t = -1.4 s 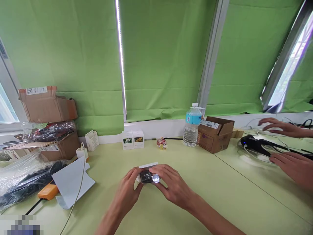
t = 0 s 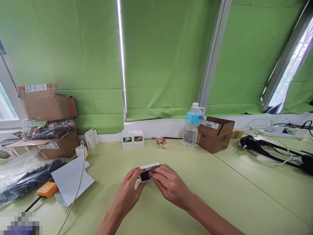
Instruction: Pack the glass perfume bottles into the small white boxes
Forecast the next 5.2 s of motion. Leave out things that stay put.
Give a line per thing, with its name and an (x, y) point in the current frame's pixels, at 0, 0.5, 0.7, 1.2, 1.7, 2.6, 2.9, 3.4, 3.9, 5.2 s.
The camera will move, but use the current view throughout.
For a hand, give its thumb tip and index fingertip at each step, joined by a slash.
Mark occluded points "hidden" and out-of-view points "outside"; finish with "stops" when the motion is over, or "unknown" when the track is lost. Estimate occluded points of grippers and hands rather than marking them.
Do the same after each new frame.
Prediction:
clear glass perfume bottle: (146, 176) (146, 174) (147, 172) (146, 168) hidden hidden hidden hidden hidden hidden
left hand: (143, 182)/(147, 172) (143, 180)/(146, 171) (142, 179)/(143, 169) (141, 175)/(141, 169) (140, 169)/(138, 168) (141, 175)/(144, 171) (141, 175)/(139, 165) (141, 173)/(144, 168) (141, 173)/(145, 168) (143, 176)/(147, 170)
right hand: (154, 180)/(148, 176) (156, 181)/(149, 174) (158, 177)/(152, 170) (156, 177)/(151, 166) (157, 176)/(150, 168) (157, 171)/(155, 157) (158, 171)/(152, 164) (157, 172)/(152, 167) (158, 172)/(152, 169) (158, 173)/(152, 170)

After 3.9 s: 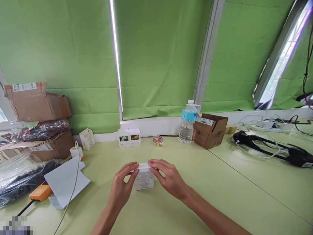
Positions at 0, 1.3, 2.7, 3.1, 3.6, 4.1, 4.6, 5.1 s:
left hand: (137, 172)/(141, 166) (138, 174)/(143, 168) (139, 176)/(143, 168) (141, 177)/(145, 167) (139, 175)/(142, 165) (139, 176)/(144, 167) (140, 175)/(146, 169) (134, 170)/(139, 164)
right hand: (153, 170)/(148, 167) (154, 171)/(148, 168) (153, 172)/(148, 170) (152, 174)/(147, 169) (153, 168)/(150, 166) (153, 165)/(154, 170) (152, 167)/(156, 172) (152, 166)/(156, 179)

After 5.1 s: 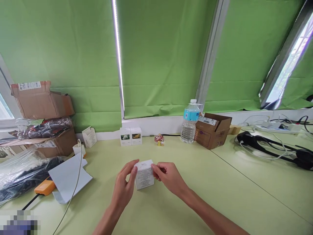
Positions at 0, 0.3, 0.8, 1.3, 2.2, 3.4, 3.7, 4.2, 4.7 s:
white perfume box with flower picture: (144, 175) (143, 174) (143, 173) (134, 161) (125, 139) stops
cream-white perfume box with printed text: (89, 136) (89, 136) (89, 136) (89, 136) (89, 136) (95, 137) (103, 147) (135, 160) (138, 163)
left hand: (135, 168)/(140, 163) (139, 173)/(138, 161) (141, 174)/(141, 169) (112, 159)/(120, 164) (115, 157)/(121, 167) (104, 157)/(113, 168) (108, 157)/(114, 172) (134, 169)/(129, 159) (136, 170)/(131, 158)
right hand: (153, 165)/(157, 178) (147, 178)/(143, 168) (148, 180)/(146, 171) (137, 168)/(138, 159) (122, 154)/(124, 151) (91, 144)/(91, 141) (111, 157)/(105, 154) (139, 161)/(133, 159) (141, 166)/(141, 173)

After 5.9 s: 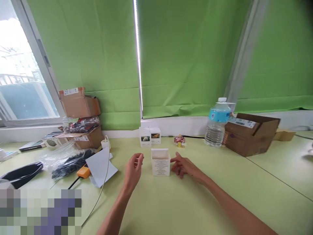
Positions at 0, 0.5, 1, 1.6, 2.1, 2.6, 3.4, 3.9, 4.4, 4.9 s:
white cardboard box insert: (101, 167) (101, 167) (103, 169) (105, 169) (85, 149) (105, 147) (159, 179) (161, 186) (162, 190) (167, 189)
left hand: (142, 156)/(145, 157) (99, 153)/(99, 151) (99, 165)/(93, 152) (100, 161)/(97, 163) (79, 159)/(78, 153) (90, 163)/(85, 156) (144, 192)/(150, 169) (154, 182)/(147, 166) (159, 189)/(159, 180) (145, 169)/(148, 164)
right hand: (175, 155)/(170, 163) (172, 161)/(171, 163) (172, 161)/(171, 165) (172, 162)/(171, 164) (172, 162)/(171, 165) (176, 153)/(174, 155) (171, 183)/(162, 176) (171, 186)/(162, 179) (168, 194)/(163, 181) (172, 188)/(170, 182)

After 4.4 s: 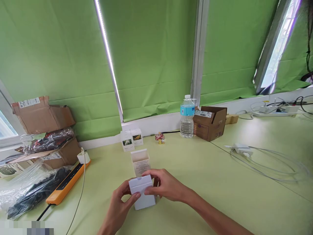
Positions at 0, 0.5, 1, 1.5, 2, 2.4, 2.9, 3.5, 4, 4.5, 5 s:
cream-white perfume box with printed text: (141, 164) (141, 164) (139, 162) (142, 178) (142, 177) (142, 177) (142, 177) (141, 175) (141, 175) (141, 171) (138, 165)
white cardboard box insert: (143, 192) (147, 189) (154, 165) (136, 151) (139, 153) (138, 155) (136, 160) (137, 163) (137, 165) (139, 163) (137, 158)
left hand: (139, 192)/(140, 182) (124, 175)/(128, 168) (141, 167)/(138, 157) (137, 172)/(135, 161) (137, 170)/(131, 163) (136, 171)/(130, 162) (136, 171)/(129, 160) (136, 171)/(127, 156) (136, 171)/(128, 156) (140, 179)/(139, 170) (139, 174)/(137, 168)
right hand: (146, 195)/(142, 182) (150, 187)/(148, 182) (160, 160)/(157, 158) (142, 146)/(140, 144) (142, 149)/(141, 148) (142, 144)/(140, 140) (140, 148)/(135, 145) (139, 153)/(136, 153) (142, 162)/(141, 167) (154, 139)/(151, 142) (168, 145)/(169, 145)

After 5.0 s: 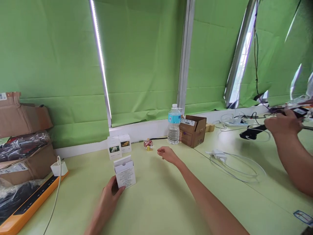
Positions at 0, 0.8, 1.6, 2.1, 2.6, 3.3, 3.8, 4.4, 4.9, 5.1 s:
red patterned glass perfume bottle: (148, 144) (147, 142) (148, 148) (148, 161) (143, 169) (133, 186) stops
gold perfume cap: (149, 149) (149, 149) (149, 149) (149, 149) (149, 149) (149, 149) (149, 149) (146, 190) (153, 177) (153, 180)
left hand: (126, 185)/(124, 178) (125, 184)/(124, 177) (123, 186)/(123, 178) (122, 185)/(121, 177) (122, 183)/(120, 176) (134, 188)/(130, 179) (135, 190)/(134, 183) stops
right hand: (157, 152)/(157, 152) (143, 145)/(151, 137) (145, 151)/(151, 144) (144, 164)/(150, 154) unknown

